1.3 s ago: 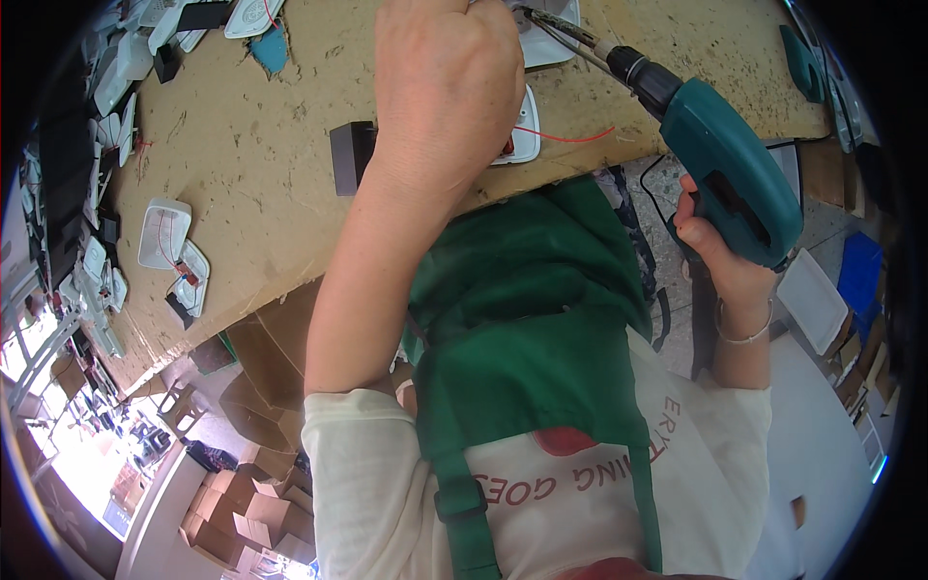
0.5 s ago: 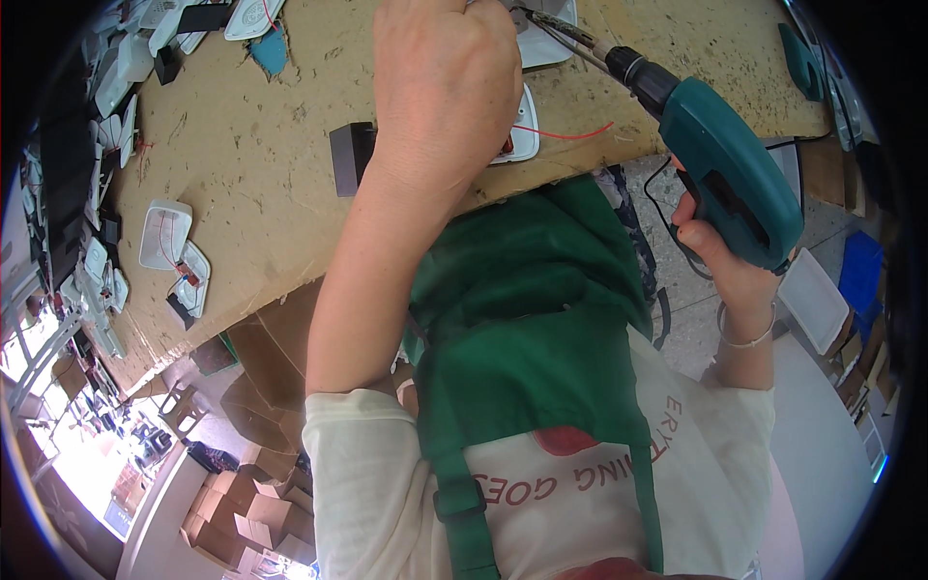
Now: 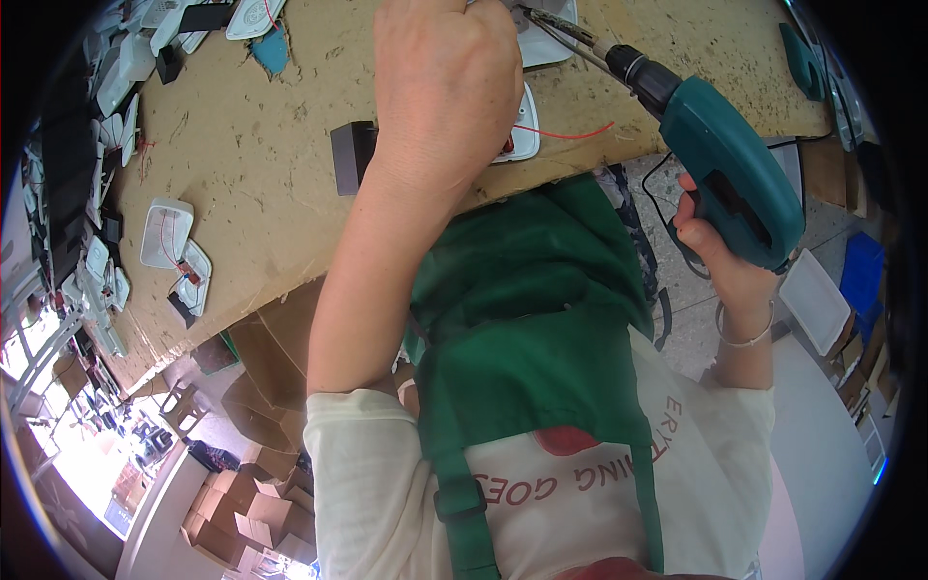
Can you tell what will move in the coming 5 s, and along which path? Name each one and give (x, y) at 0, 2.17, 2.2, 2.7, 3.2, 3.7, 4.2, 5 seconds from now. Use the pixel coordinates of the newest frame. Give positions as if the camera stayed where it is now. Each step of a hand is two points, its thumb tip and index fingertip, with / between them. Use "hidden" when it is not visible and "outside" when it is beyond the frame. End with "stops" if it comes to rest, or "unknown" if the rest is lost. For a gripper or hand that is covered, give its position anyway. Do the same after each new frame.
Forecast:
teal soldering gun: (719, 152) (720, 158) (721, 158) (715, 154) (722, 165) (760, 169) (699, 128) (704, 136)
white cover with circuit board and wires: (515, 126) (515, 126) (515, 126) (515, 126) (515, 126) (515, 126) (515, 126) (536, 141)
left hand: (499, 24)/(505, 22) (501, 21)/(506, 21) (500, 22)/(506, 21) (497, 24)/(505, 19) (499, 22)/(504, 21) (496, 27)/(502, 24) (528, 62)/(529, 35) (534, 121)/(554, 98)
right hand: (672, 225)/(695, 176) (671, 228)/(694, 180) (672, 227)/(695, 179) (663, 231)/(688, 180) (673, 236)/(696, 185) (792, 245)/(719, 115) (762, 169)/(646, 84) (760, 168)/(644, 79)

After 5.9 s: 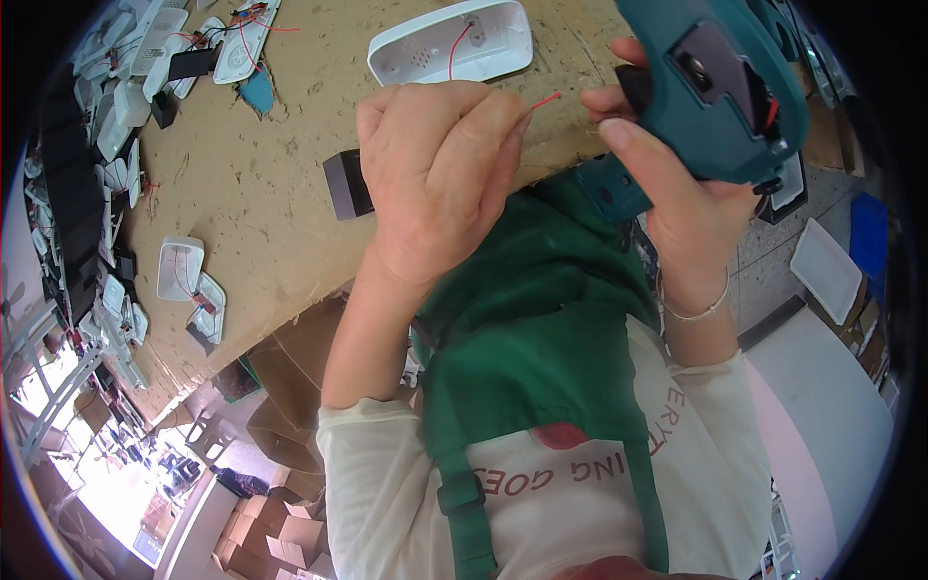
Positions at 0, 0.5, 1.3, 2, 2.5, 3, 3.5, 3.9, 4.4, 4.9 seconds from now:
teal soldering gun: (703, 87) (684, 80) (746, 202) (693, 145) (691, 142) (692, 143) stops
white cover with circuit board and wires: (458, 128) (430, 119) (481, 135) (490, 125) stops
left hand: (509, 122)/(514, 105) (507, 138)/(517, 122) (490, 36)/(484, 15) (455, 51)/(457, 35) (452, 50)/(457, 41) (453, 51)/(458, 43) (457, 53)/(455, 49) stops
right hand: (626, 121)/(656, 42) (576, 134)/(591, 64) (691, 267)/(702, 189) (650, 221)/(668, 178) (649, 220)/(668, 174) (656, 228)/(670, 170) (648, 224)/(668, 191) (645, 226)/(667, 192) (654, 225)/(672, 161) (646, 230)/(668, 191)

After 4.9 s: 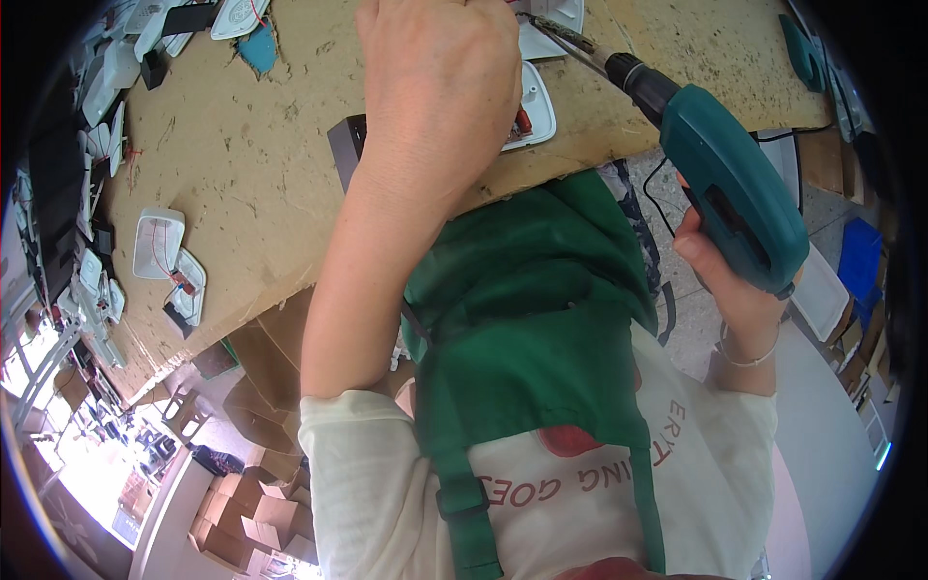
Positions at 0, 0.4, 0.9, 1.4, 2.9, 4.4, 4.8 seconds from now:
teal soldering gun: (722, 165) (725, 165) (720, 158) (724, 161) (786, 225) (794, 161) (786, 141)
white plastic housing shell: (545, 26) (545, 26) (545, 26) (545, 26) (501, 12) (140, 233) (140, 233)
white cover with circuit board and wires: (528, 107) (528, 107) (528, 107) (528, 107) (493, 103) (114, 314) (114, 314)
white cover with black stripe and wires: (116, 136) (116, 136) (116, 136) (116, 136) (116, 136) (133, 118) (155, 107)
left hand: (499, 24)/(500, 24) (492, 19)/(497, 16) (491, 22)/(495, 18) (495, 23)/(499, 19) (577, 61)/outside (172, 99)/(158, 137) (150, 44)/(140, 60)
right hand: (670, 239)/(695, 203) (671, 238)/(694, 201) (673, 240)/(699, 176) (675, 245)/(700, 180) (728, 280)/(745, 196) (758, 208)/(765, 135) (753, 182)/(750, 122)

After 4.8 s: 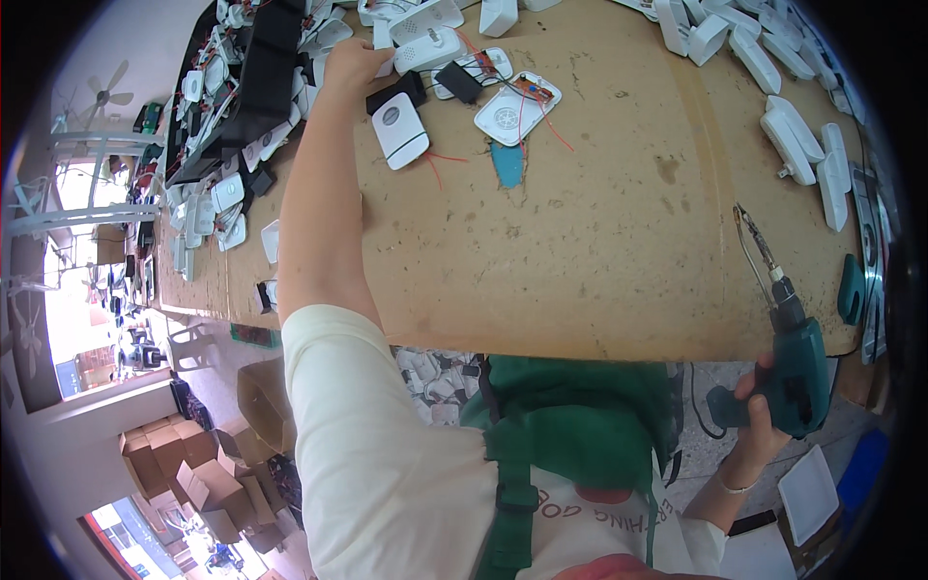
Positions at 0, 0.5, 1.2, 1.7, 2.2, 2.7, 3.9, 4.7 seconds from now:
teal soldering gun: (795, 370) (798, 342) (774, 311) (782, 330) (768, 318) (767, 318) (740, 298) (775, 366)
white plastic housing shell: (383, 43) (645, 180) (696, 259) (714, 263) (699, 254) (697, 256) (664, 244) (685, 263)
white cover with circuit board and wires: (518, 107) (518, 107) (520, 109) (353, 109) (539, 284) (547, 293) hidden (610, 321)
left hand: (395, 56)/(377, 60) (624, 249)/(623, 233) (520, 103)/(535, 95) (298, 91)/(310, 74) (566, 252)/(577, 241) (569, 245)/(587, 234) (665, 294)/(666, 288) (664, 250)/(671, 246)
right hand: (758, 395)/(777, 352) (789, 382)/(784, 302) (774, 333)/(759, 266) (779, 353)/(773, 286) (772, 338)/(766, 271) (768, 333)/(767, 269) (746, 288)/(718, 243) (756, 391)/(768, 320)

